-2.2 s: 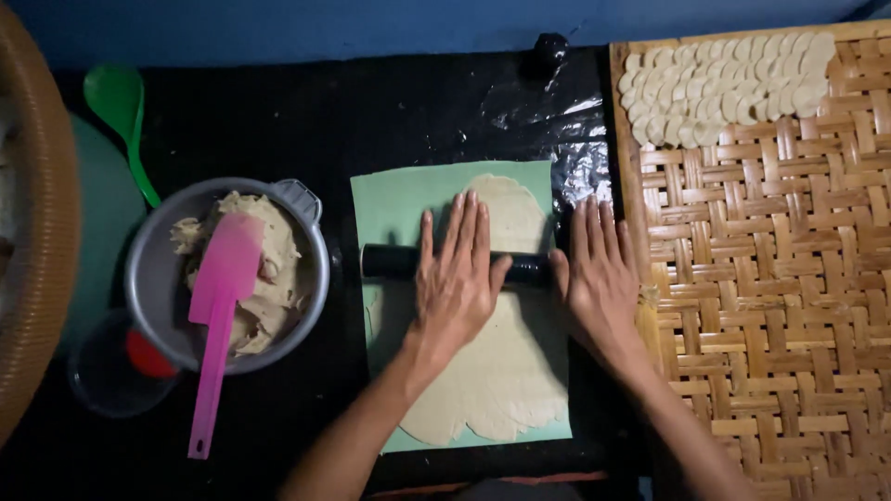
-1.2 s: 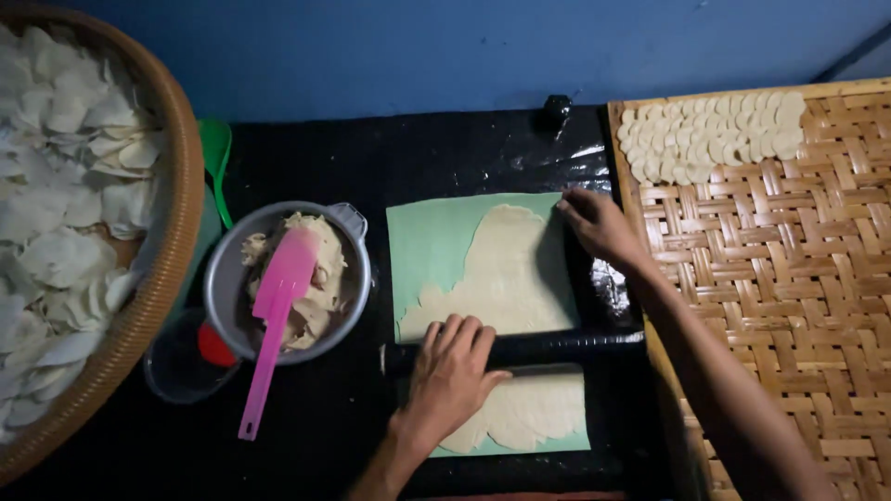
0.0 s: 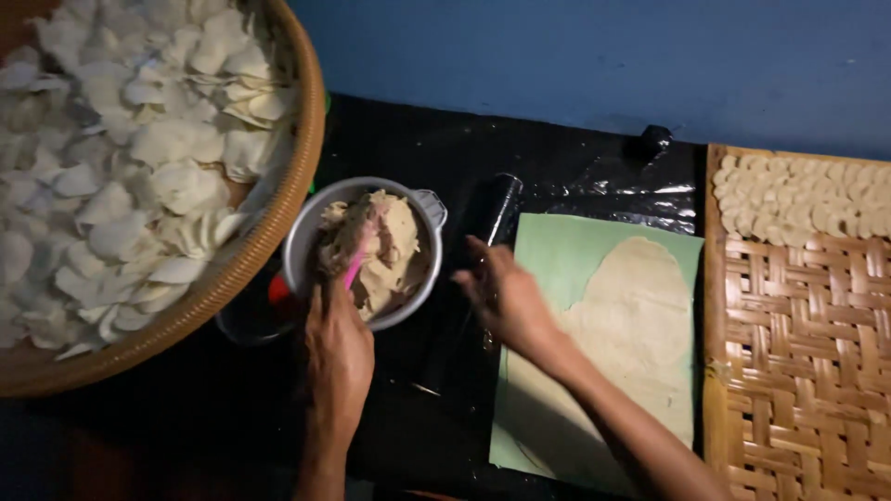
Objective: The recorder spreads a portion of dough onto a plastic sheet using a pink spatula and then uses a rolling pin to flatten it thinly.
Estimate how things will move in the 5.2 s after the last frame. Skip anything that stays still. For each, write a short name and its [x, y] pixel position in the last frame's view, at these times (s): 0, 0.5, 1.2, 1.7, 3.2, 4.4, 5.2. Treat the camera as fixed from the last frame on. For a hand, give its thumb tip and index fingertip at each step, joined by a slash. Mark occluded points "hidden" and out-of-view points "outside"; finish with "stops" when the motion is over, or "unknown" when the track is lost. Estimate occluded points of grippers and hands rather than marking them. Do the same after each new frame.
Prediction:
pink spatula: [348, 276] [330, 271] [383, 264] [392, 271] [533, 291] [437, 283] [371, 276]
gray bowl of dough: [362, 253] [358, 254] [361, 252] [368, 250] [384, 254] stops
small lump of dough: hidden hidden hidden [424, 216] [606, 266] [592, 269] [592, 269]
left hand: [354, 294]/[342, 273] [334, 251]/[333, 264] [404, 257]/[393, 242] [391, 262]/[393, 271] [528, 313]/[546, 269] [448, 298]/[434, 269] [489, 305]/[471, 262]
right hand: [465, 281]/[472, 243] [424, 275]/[451, 218] [421, 275]/[453, 220] [446, 282]/[458, 230] [699, 256]/[701, 246] [691, 252]/[694, 241] [690, 254]/[685, 231]

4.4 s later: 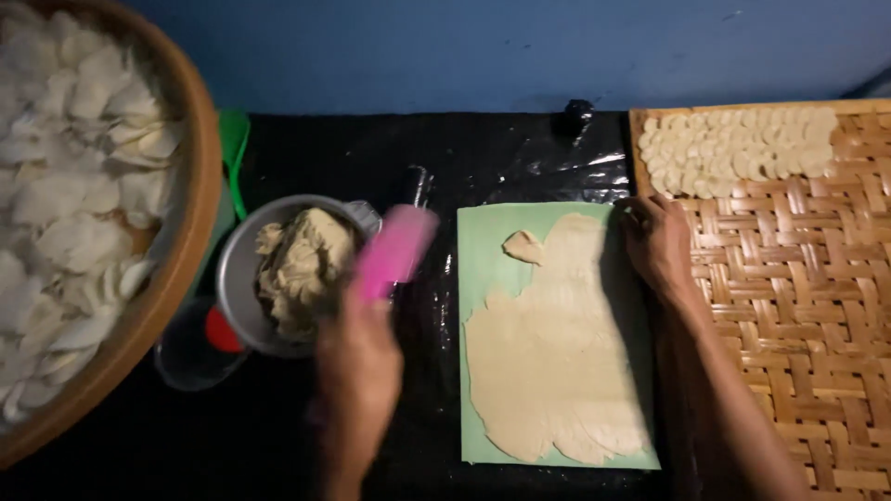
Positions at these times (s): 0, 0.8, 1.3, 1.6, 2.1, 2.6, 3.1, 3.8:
black rolling pin: [401, 278] [415, 271] [515, 258] [516, 255] [525, 223] [530, 223] [525, 235] [525, 262]
pink spatula: [373, 289] [298, 294] stops
left hand: [379, 305]/[362, 277] [428, 304]/[400, 263] [475, 278]/[494, 234] [497, 262]/[516, 231] [529, 195]/[520, 158] [509, 240]/[505, 200] [515, 224]/[494, 182] [513, 257]/[493, 217]
right hand: [624, 217]/[625, 205] [622, 219]/[614, 197] [643, 195]/[648, 172] [564, 225]/[575, 186] [582, 166]/[610, 131] [606, 154]/[613, 142] [577, 202]/[604, 165] [572, 255]/[598, 217]

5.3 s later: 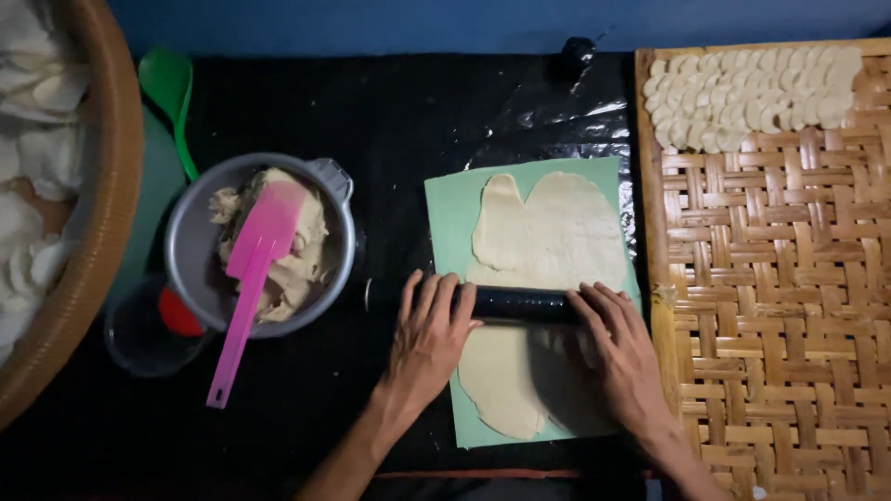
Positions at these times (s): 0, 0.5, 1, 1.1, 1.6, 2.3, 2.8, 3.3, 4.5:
black rolling pin: [501, 302] [500, 278] [499, 252] [502, 262] [501, 309] [499, 293] [503, 256] [499, 235] [503, 223]
left hand: [479, 323]/[468, 283] [488, 284]/[458, 234] [481, 230]/[455, 181] [484, 252]/[456, 201] [488, 338]/[466, 288] [493, 311]/[466, 258] [507, 241]/[479, 186] [494, 244]/[481, 195] [494, 245]/[482, 210]
right hand: [578, 335]/[574, 288] [544, 265]/[556, 214] [551, 232]/[577, 182] [550, 256]/[577, 207] [556, 339]/[571, 293] [544, 308]/[566, 258] [545, 237]/[580, 189] [550, 234]/[578, 186] [554, 203]/[589, 154]

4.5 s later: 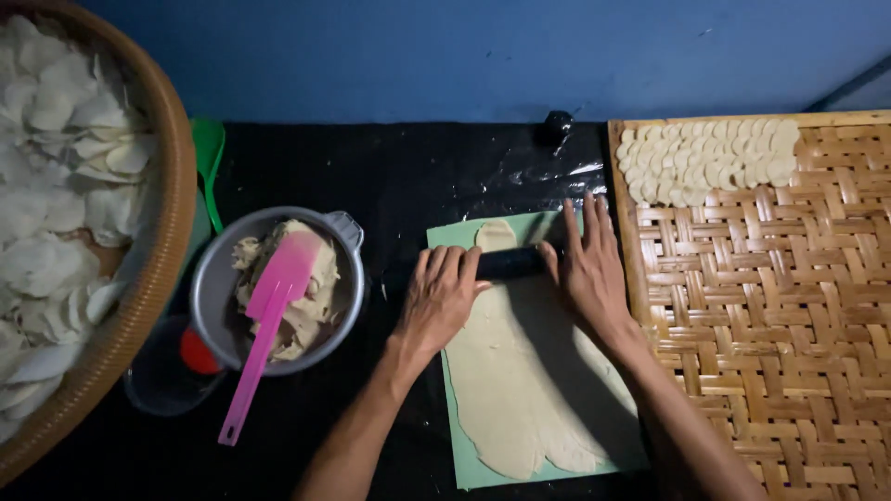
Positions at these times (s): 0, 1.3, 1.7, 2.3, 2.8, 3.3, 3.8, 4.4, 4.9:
black rolling pin: [498, 264] [525, 270] [512, 282] [517, 280] [517, 280] [517, 280] [517, 280] [529, 318] [528, 317]
pink spatula: [271, 316] [271, 316] [256, 312] [237, 321] [255, 282] [285, 275] [312, 286] [421, 288] [412, 297]
gray bowl of dough: [276, 291] [276, 291] [276, 291] [269, 282] [266, 281] [261, 276] [244, 293] [251, 281] [251, 281]
small lump of dough: hidden hidden hidden hidden hidden [295, 218] [326, 214] [459, 249] [461, 257]
left hand: [491, 284]/[479, 252] [483, 291]/[485, 258] [301, 311]/[261, 291] [227, 316]/[228, 317] [258, 252]/[260, 264] [287, 242]/[293, 255] [304, 261]/[312, 275] [413, 303]/[418, 285] [415, 311]/[424, 271]
right hand: [544, 245]/[572, 201] [550, 269]/[558, 234] [519, 275]/[527, 232] [348, 264]/[369, 210] [352, 289]/[374, 213] [348, 286]/[377, 217] [347, 294]/[367, 228] [496, 351]/[500, 311] [504, 348]/[501, 311]

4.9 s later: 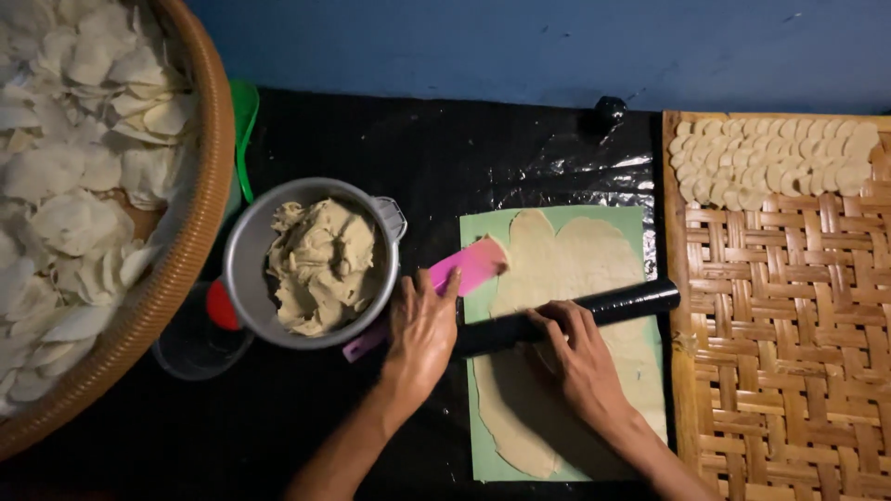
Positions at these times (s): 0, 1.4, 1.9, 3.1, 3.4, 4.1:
black rolling pin: [557, 319] [556, 319] [551, 328] [549, 270] [531, 243] [526, 272]
pink spatula: [439, 289] [447, 292] [317, 284] [286, 235] stops
small lump of dough: [496, 253] [498, 256] [480, 263] stops
left hand: [442, 303]/[453, 264] [453, 307]/[461, 270] [333, 303]/[316, 270] [480, 290]/[477, 251] [477, 266]/[467, 216] [470, 302]/[463, 259]
right hand: [532, 348]/[532, 310] [524, 337]/[532, 304] [561, 353]/[548, 301] [550, 293]/[542, 248] [530, 237]/[546, 191] [546, 302]/[552, 258]

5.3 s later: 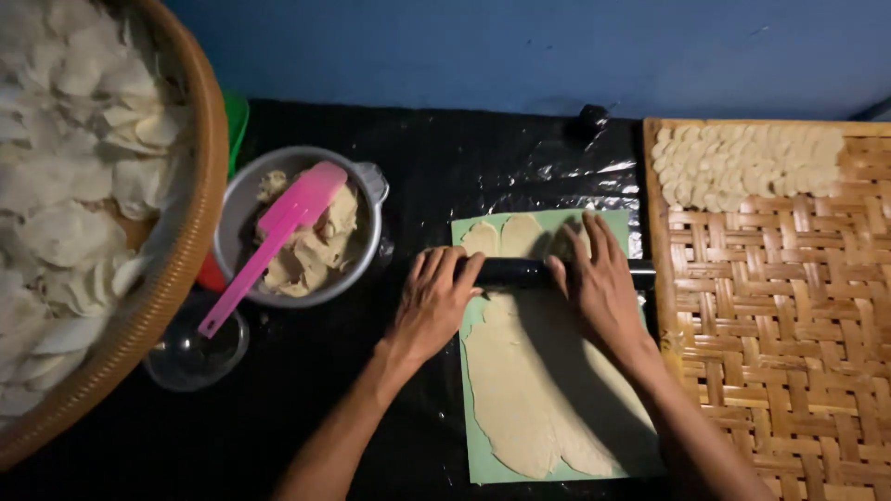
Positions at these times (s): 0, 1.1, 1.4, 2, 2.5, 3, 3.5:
black rolling pin: [532, 273] [537, 251] [533, 259] [537, 305] [527, 261] [540, 304] [537, 352]
left hand: [480, 290]/[480, 253] [493, 236]/[472, 184] [484, 218]/[461, 167] [469, 326]/[459, 285] [473, 224]/[445, 186] [476, 330]/[450, 283] [484, 392]/[467, 347]
right hand: [554, 259]/[568, 223] [558, 224]/[588, 180] [559, 225]/[589, 177] [559, 326]/[574, 278] [545, 210]/[578, 160] [566, 308]/[584, 255] [575, 387]/[574, 343]

